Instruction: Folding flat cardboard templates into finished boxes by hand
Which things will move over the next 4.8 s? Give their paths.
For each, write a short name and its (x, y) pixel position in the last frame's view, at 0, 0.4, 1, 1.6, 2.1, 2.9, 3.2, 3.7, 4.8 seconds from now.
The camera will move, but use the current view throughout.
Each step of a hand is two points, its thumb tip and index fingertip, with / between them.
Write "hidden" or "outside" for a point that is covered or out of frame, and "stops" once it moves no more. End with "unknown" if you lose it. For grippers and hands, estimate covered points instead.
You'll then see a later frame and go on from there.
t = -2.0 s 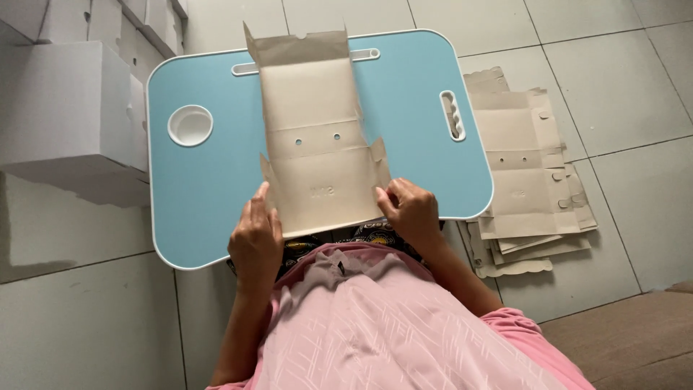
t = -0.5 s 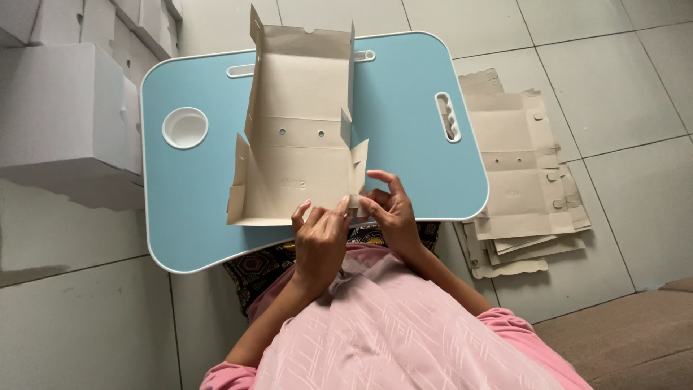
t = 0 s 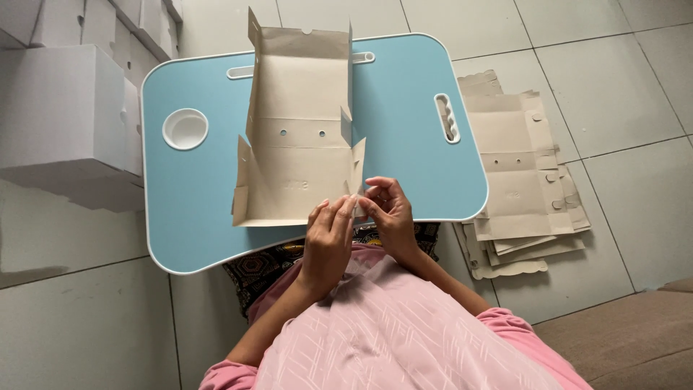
white folding cardboard box: (302, 132) (304, 133) (335, 124) (343, 125) (341, 123) (341, 112) (339, 114) (338, 114) (326, 112)
left hand: (351, 214)/(357, 195) (360, 216)/(366, 191) (325, 204)/(323, 180) (329, 222)/(320, 202) (336, 213)/(322, 190) (339, 179)/(319, 158) (338, 178)/(317, 163) (334, 179)/(314, 166) (277, 176)/(270, 172)
right hand: (361, 199)/(368, 181) (358, 202)/(355, 193) (369, 193)/(371, 182) (355, 228)/(344, 216) (354, 212)/(345, 200) (358, 175)/(349, 163) (352, 180)/(343, 168) (348, 185)/(337, 174) (361, 182)/(357, 174)

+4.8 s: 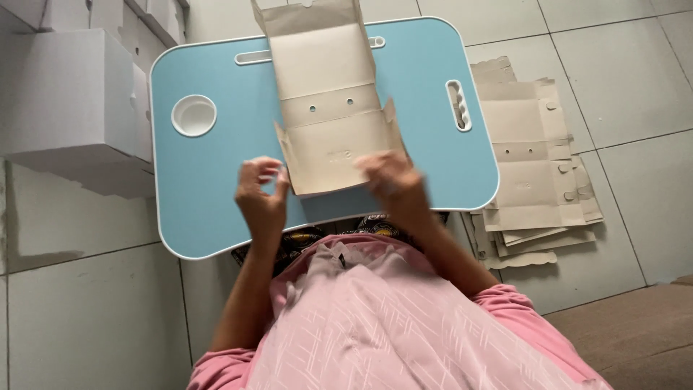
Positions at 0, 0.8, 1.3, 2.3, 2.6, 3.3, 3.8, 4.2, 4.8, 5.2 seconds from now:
white folding cardboard box: (331, 104) (322, 91) (313, 82) (313, 83) (319, 85) (353, 78) stops
left hand: (282, 169)/(275, 165) (358, 75)/(361, 76) (352, 86)/(353, 85) (362, 106)/(365, 90) (333, 82)/(340, 65) (306, 105)/(306, 100) (307, 103)/(301, 93) (306, 108)/(312, 94) (302, 109)/(308, 94) (302, 93)/(279, 82)
right hand: (366, 175)/(362, 166) (383, 89)/(389, 103) (371, 80)/(370, 86) (369, 71)/(370, 81) (370, 79)/(369, 73) (315, 90)/(311, 87) (330, 103)/(317, 93) (329, 105)/(315, 94) (325, 104)/(311, 95) (320, 107)/(310, 99)

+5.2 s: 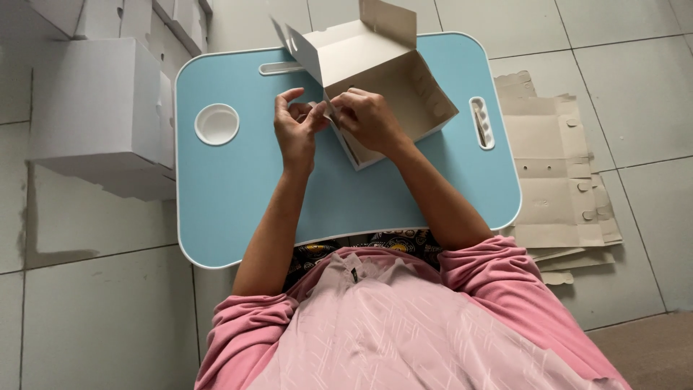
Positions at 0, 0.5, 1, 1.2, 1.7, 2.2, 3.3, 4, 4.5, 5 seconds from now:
white folding cardboard box: (374, 85) (357, 89) (343, 94) (339, 100) (353, 108) (340, 119) (320, 126) (311, 101) (317, 97) (319, 97)
left hand: (322, 101)/(300, 90) (308, 99)/(285, 85) (290, 97)/(275, 78) (293, 107)/(271, 77) (308, 104)/(317, 106) (294, 103)/(270, 74) (417, 153)/(386, 106) (363, 105)/(364, 100) (380, 106)/(375, 98) (378, 108)/(374, 102)
right hand: (340, 115)/(330, 107) (340, 96)/(327, 101) (410, 73)/(400, 68) (397, 86)/(389, 87) (430, 70)/(398, 62) (395, 89)/(383, 87) (363, 131)/(397, 94) (377, 117)/(387, 94) (392, 107)/(392, 105) (393, 107)/(390, 101)

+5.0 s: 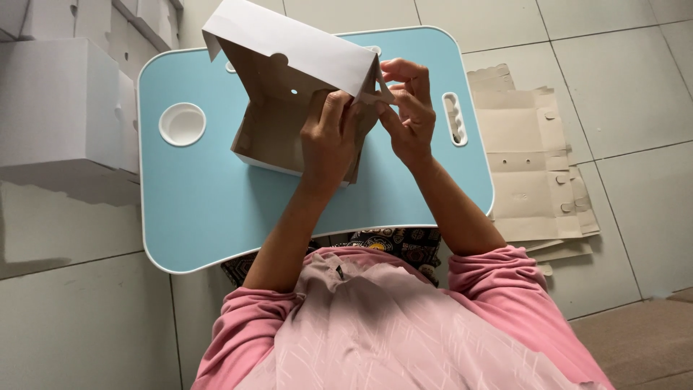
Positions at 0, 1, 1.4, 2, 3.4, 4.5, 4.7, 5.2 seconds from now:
white folding cardboard box: (295, 95) (302, 114) (335, 123) (351, 116) (359, 116) (346, 130) (331, 121) (312, 149)
left hand: (356, 106)/(351, 100) (354, 120)/(361, 102) (297, 130)/(223, 107) (330, 158)/(276, 114) (314, 151)/(308, 153) (278, 133)/(257, 88) (264, 111)/(233, 66) (264, 143)/(257, 111)
right hand: (371, 105)/(368, 99) (363, 113)/(380, 101) (400, 80)/(416, 93) (312, 165)/(321, 160) (333, 164)/(327, 154) (412, 146)/(409, 145) (397, 149)/(417, 82) (376, 118)/(369, 107)

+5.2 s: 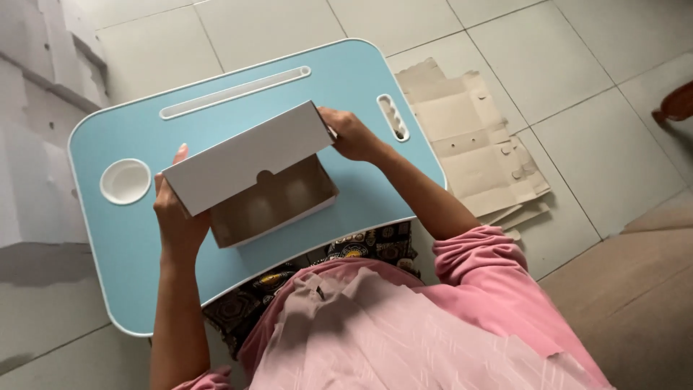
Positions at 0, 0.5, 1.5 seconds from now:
white folding cardboard box: (256, 175) (256, 161) (280, 182)
left hand: (204, 181)/(187, 151) (184, 174)/(196, 180) (243, 228)/(218, 187)
right hand: (314, 131)/(304, 122) (319, 126)/(310, 110) (342, 160)/(328, 127)

